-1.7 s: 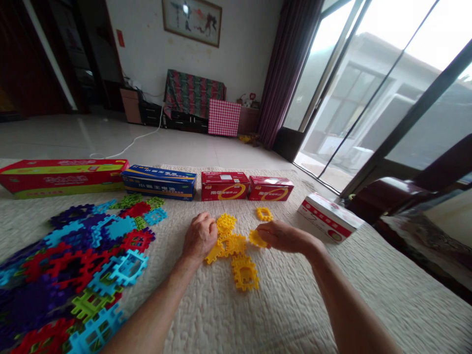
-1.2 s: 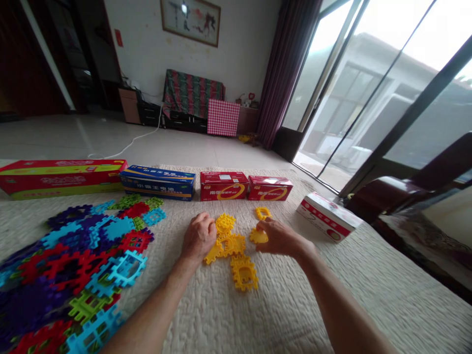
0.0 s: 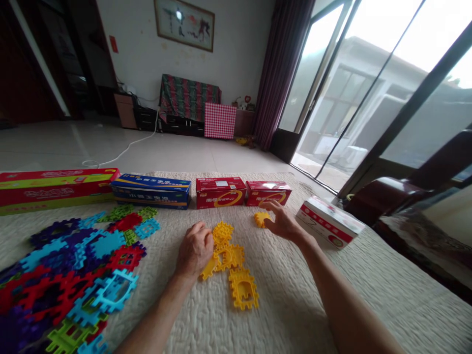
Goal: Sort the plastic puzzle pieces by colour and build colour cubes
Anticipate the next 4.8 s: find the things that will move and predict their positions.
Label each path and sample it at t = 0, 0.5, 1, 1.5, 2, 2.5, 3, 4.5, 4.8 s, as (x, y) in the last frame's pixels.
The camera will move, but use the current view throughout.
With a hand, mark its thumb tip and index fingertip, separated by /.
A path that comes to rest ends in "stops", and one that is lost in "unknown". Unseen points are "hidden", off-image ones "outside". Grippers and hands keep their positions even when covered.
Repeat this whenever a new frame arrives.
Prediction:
yellow open-frame puzzle tile: (223, 231) (223, 231) (238, 223) (243, 234) (262, 214) (263, 216) (262, 218) hidden hidden
yellow window puzzle tile: hidden hidden (220, 234) (220, 234) (220, 234) (220, 234) (221, 236) (256, 218) (264, 215)
left hand: (208, 234)/(212, 234) (210, 235)/(215, 237) (219, 239)/(221, 231) (211, 234)/(215, 238) (211, 235)/(215, 238) (205, 232)/(209, 228) (210, 233)/(212, 238) stops
right hand: (266, 221)/(258, 210) (231, 237)/(230, 237) (242, 224)/(244, 228) (255, 242)/(243, 231) (266, 221)/(258, 209) (262, 221)/(254, 211) (226, 246)/(224, 236) (257, 227)/(248, 214) (267, 221)/(259, 210)

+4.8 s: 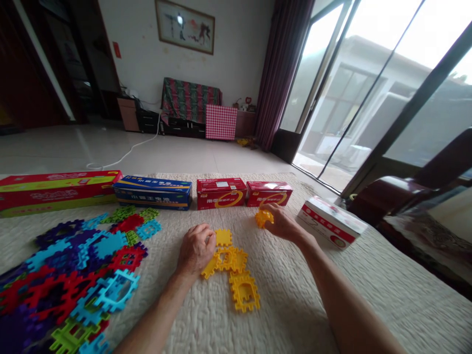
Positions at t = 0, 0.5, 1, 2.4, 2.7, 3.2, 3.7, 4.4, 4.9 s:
solid yellow puzzle tile: (223, 237) (223, 237) hidden (260, 212) (264, 217) stops
yellow open-frame puzzle tile: (224, 258) (224, 258) (224, 258) (224, 258) (224, 258) hidden hidden (224, 261) (246, 243)
solid yellow puzzle tile: (209, 267) (209, 267) (209, 267) (209, 267) (209, 267) (218, 275) (215, 271) (206, 254) (205, 268)
left hand: (211, 234)/(215, 237) (208, 235)/(213, 234) (213, 239)/(221, 235) (209, 235)/(216, 230) (206, 230)/(212, 225) (208, 282)/(221, 260) (210, 273)/(226, 256) (213, 258)/(208, 237) (212, 256)/(214, 249)
right hand: (268, 222)/(259, 210) (239, 233)/(232, 223) unknown

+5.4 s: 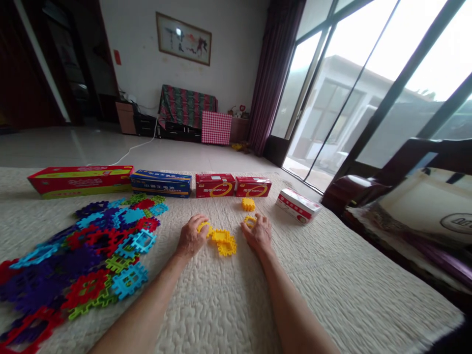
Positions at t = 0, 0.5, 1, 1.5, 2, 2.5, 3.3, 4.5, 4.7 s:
yellow open-frame puzzle tile: (250, 223) (252, 204) (249, 198) (248, 199) (248, 199) (245, 199) (245, 199) hidden hidden
yellow puzzle tile: (221, 236) (221, 236) (221, 236) (221, 236) (221, 236) (220, 236) (225, 223) (249, 193) (248, 196)
right hand: (245, 222)/(254, 214) (248, 208)/(255, 201) (245, 201)/(250, 194) (243, 203)/(250, 195) (243, 201)/(245, 193) (225, 243)/(217, 232) (228, 229)/(223, 219) (247, 197)/(253, 192) (247, 199)/(253, 194)

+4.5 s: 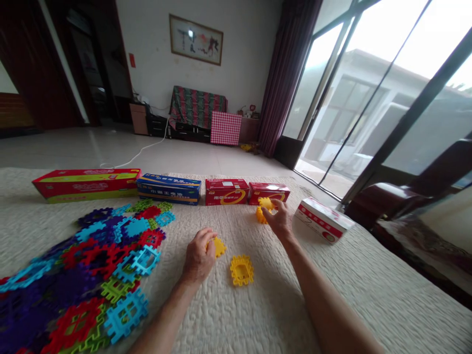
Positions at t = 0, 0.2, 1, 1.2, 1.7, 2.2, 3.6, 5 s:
solid yellow puzzle tile: (217, 247) (218, 246) (214, 247) (215, 247) (238, 232) (245, 213) (265, 208) (265, 208)
yellow arch-frame puzzle tile: (241, 270) (241, 270) (241, 270) (241, 270) (241, 270) (241, 270) (241, 270) (258, 239)
left hand: (210, 240)/(218, 235) (209, 240)/(218, 235) (196, 234)/(203, 226) (196, 235)/(204, 226) (198, 235)/(206, 228) (201, 234)/(207, 229) (204, 237)/(213, 231) (208, 238)/(215, 234)
right hand: (264, 207)/(270, 201) (263, 210)/(269, 204) (225, 253)/(216, 237) (215, 261)/(211, 242) (238, 241)/(236, 223) (246, 222)/(246, 209) (242, 247)/(237, 244) (258, 235)/(254, 228)

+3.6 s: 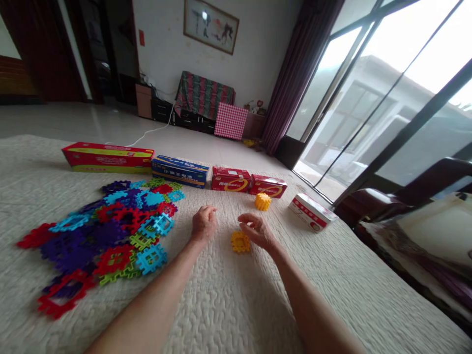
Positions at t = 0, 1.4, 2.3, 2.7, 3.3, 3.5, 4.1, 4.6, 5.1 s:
yellow arch-frame puzzle tile: (240, 242) (256, 221) (255, 223) (260, 212) (264, 195) stops
solid yellow puzzle tile: hidden (237, 228) (237, 228) (237, 228) (237, 228) (237, 228) (238, 228) (238, 217) (239, 217)
right hand: (242, 224)/(238, 221) (256, 217)/(253, 211) (262, 230)/(254, 218) (264, 219)/(260, 206) (271, 200)/(266, 188) (271, 200)/(267, 190) (243, 235)/(236, 223) (245, 219)/(243, 207) (242, 224)/(238, 213)

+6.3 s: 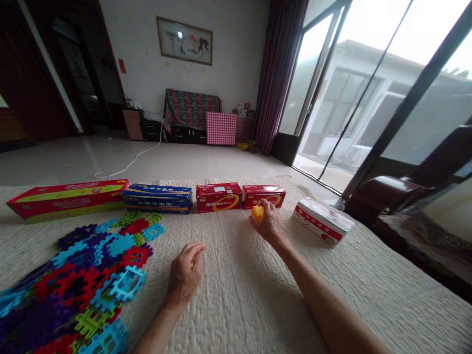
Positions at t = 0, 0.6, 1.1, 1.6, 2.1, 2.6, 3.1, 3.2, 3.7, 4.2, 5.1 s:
green puzzle tile: hidden hidden hidden hidden (47, 286) (47, 286) (47, 286) (47, 286) (59, 281) (71, 276) (138, 288)
left hand: (199, 252)/(207, 248) (197, 253)/(207, 247) (190, 268)/(201, 262) (85, 255)/(90, 240) (130, 274)/(130, 254) (121, 273)/(134, 260) (127, 268)/(134, 270) (129, 267)/(134, 269) (89, 263)/(103, 251) (77, 272)/(88, 262) (147, 287)/(156, 252)
right hand: (253, 216)/(259, 200) (241, 223)/(238, 210) (216, 275)/(215, 257) (160, 292)/(169, 271) (163, 284)/(173, 267) (163, 288)/(164, 279) (164, 291)/(159, 285) (163, 292)/(158, 286) (169, 281)/(167, 270) (171, 279)/(166, 269) (161, 276)/(161, 269)

